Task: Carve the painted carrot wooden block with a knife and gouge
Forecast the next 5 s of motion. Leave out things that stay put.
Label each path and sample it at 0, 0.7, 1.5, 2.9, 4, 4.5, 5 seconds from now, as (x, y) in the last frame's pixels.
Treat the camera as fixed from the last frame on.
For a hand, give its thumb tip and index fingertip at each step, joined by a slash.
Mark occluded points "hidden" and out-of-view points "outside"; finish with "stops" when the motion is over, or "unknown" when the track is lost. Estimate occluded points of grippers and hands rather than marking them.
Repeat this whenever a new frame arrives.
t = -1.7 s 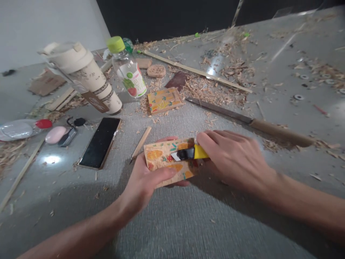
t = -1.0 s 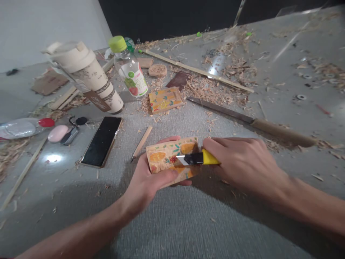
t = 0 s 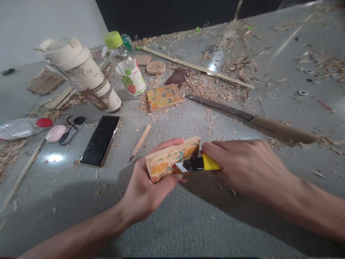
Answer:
painted carrot wooden block: (172, 159) (172, 158) (167, 158) (171, 158) (169, 163) (166, 155) (167, 160)
yellow and black utility knife: (205, 163) (204, 158) (193, 148) (205, 158) (195, 146) (197, 156) (197, 155)
left hand: (188, 172)/(183, 143) (189, 170)/(181, 141) (179, 163)/(165, 135) (179, 171)/(184, 141) (182, 167)/(175, 138) (181, 164)/(173, 138) (183, 166)/(169, 138)
right hand: (218, 157)/(213, 161) (221, 150)/(213, 154) (205, 138)/(202, 145) (222, 145)/(211, 150) (207, 141)/(203, 147) (213, 149)/(207, 155) (213, 142)/(208, 150)

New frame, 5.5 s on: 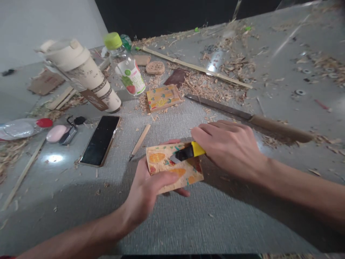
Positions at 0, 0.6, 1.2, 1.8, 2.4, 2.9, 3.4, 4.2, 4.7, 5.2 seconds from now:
painted carrot wooden block: (174, 167) (170, 163) (170, 161) (170, 161) (168, 160) (168, 160) (168, 161) (164, 159) stops
yellow and black utility knife: (195, 149) (205, 144) (199, 152) (198, 154) (196, 152) (196, 152) (196, 152) (191, 154) stops
left hand: (183, 171)/(179, 144) (179, 168)/(174, 140) (180, 168)/(173, 139) (180, 167)/(174, 139) (179, 165)/(172, 138) (179, 166)/(171, 139) (178, 164)/(171, 139) (175, 164)/(168, 134) (176, 163)/(169, 136) (176, 164)/(169, 137)
right hand: (205, 134)/(204, 143) (214, 135)/(212, 142) (210, 148)/(207, 151) (204, 154)/(205, 152) (198, 159)/(205, 158) (200, 156)/(207, 159) (198, 156)/(206, 157) (190, 156)/(198, 155) (193, 157)/(201, 158) (193, 156)/(201, 156)

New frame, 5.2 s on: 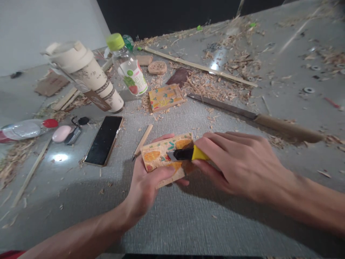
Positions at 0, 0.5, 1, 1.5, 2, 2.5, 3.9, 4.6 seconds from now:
painted carrot wooden block: (167, 159) (176, 167) (169, 157) (168, 160) (164, 155) (169, 159) (175, 165) (173, 159)
yellow and black utility knife: (196, 153) (222, 131) (198, 154) (196, 155) (197, 147) (199, 153) (202, 154) (210, 145)
left hand: (179, 165)/(172, 137) (184, 180)/(181, 145) (179, 166)/(167, 133) (178, 165)/(162, 134) (174, 163)/(162, 129) (178, 166)/(170, 133) (183, 173)/(180, 140) (177, 169)/(175, 135)
right hand: (196, 157)/(204, 157) (214, 137)/(220, 137) (199, 159)/(207, 160) (196, 157)/(204, 159) (199, 148)/(208, 148) (201, 156)/(208, 156) (203, 157)/(212, 156) (211, 148)/(219, 150)

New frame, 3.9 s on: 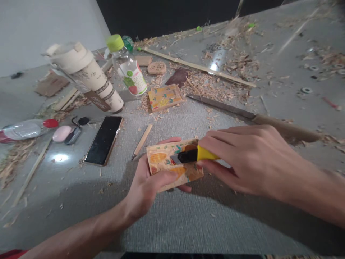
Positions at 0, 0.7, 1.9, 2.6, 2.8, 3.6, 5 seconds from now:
painted carrot wooden block: (174, 164) (172, 159) (172, 159) (170, 157) (168, 157) (170, 160) (171, 160)
yellow and black utility knife: (201, 154) (208, 144) (203, 153) (200, 150) (199, 150) (205, 150) (202, 154)
left hand: (182, 173)/(179, 140) (176, 168)/(174, 135) (179, 169)/(177, 138) (172, 167)/(175, 136) (170, 169)/(171, 132) (174, 172)/(175, 136) (178, 171)/(176, 138)
right hand: (201, 156)/(210, 156) (209, 147)/(217, 149) (205, 156)/(217, 161) (200, 152)/(210, 153) (199, 152)/(209, 152) (206, 155)/(215, 156) (202, 153)/(214, 164)

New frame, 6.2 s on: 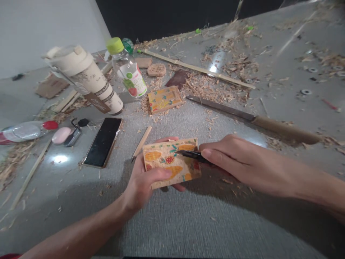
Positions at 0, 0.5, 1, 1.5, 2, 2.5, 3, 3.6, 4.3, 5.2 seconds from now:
yellow and black utility knife: (201, 156) (200, 158) (200, 156) (200, 155) (200, 164) (202, 157) (200, 161) (204, 154) (203, 155) (202, 158)
left hand: (176, 172)/(175, 139) (176, 173)/(175, 140) (175, 172)/(175, 141) (177, 173)/(176, 141) (179, 176)/(178, 144) (176, 172)/(175, 138) (179, 174)/(177, 142) (177, 173)/(177, 139) (177, 171)/(176, 140) (180, 176)/(179, 146)
right hand: (198, 150)/(219, 172) (198, 155)/(209, 170) (198, 153)/(212, 169) (198, 156)/(209, 167) (195, 156)/(214, 180) (198, 150)/(219, 173) (197, 156)/(211, 176) (203, 153)/(221, 168) (202, 154)/(216, 167) (202, 156)/(209, 169)

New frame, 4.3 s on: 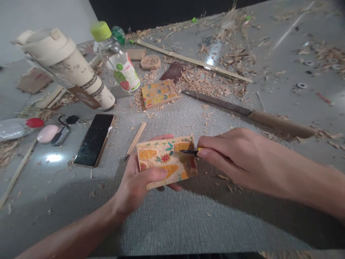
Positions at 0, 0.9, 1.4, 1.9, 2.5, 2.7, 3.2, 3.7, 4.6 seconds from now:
painted carrot wooden block: (167, 161) (168, 166) (169, 168) (169, 165) (168, 163) (168, 163) (166, 162) (162, 159) (165, 158)
yellow and black utility knife: (199, 152) (198, 155) (200, 160) (203, 155) (201, 156) (201, 156) (198, 159) (195, 156) (199, 158)
left hand: (171, 170)/(171, 136) (174, 174)/(174, 143) (176, 176)/(176, 145) (175, 174)/(176, 141) (172, 172)/(172, 139) (173, 171)/(172, 139) (176, 168)/(170, 138) (172, 164)/(163, 136) (176, 168)/(169, 137)
right hand: (198, 150)/(211, 164) (198, 153)/(204, 166) (195, 160)/(212, 176) (198, 151)/(219, 165) (199, 156)/(206, 168) (198, 156)/(208, 169) (196, 158)/(210, 173) (193, 161)/(205, 162) (194, 162)/(213, 173)

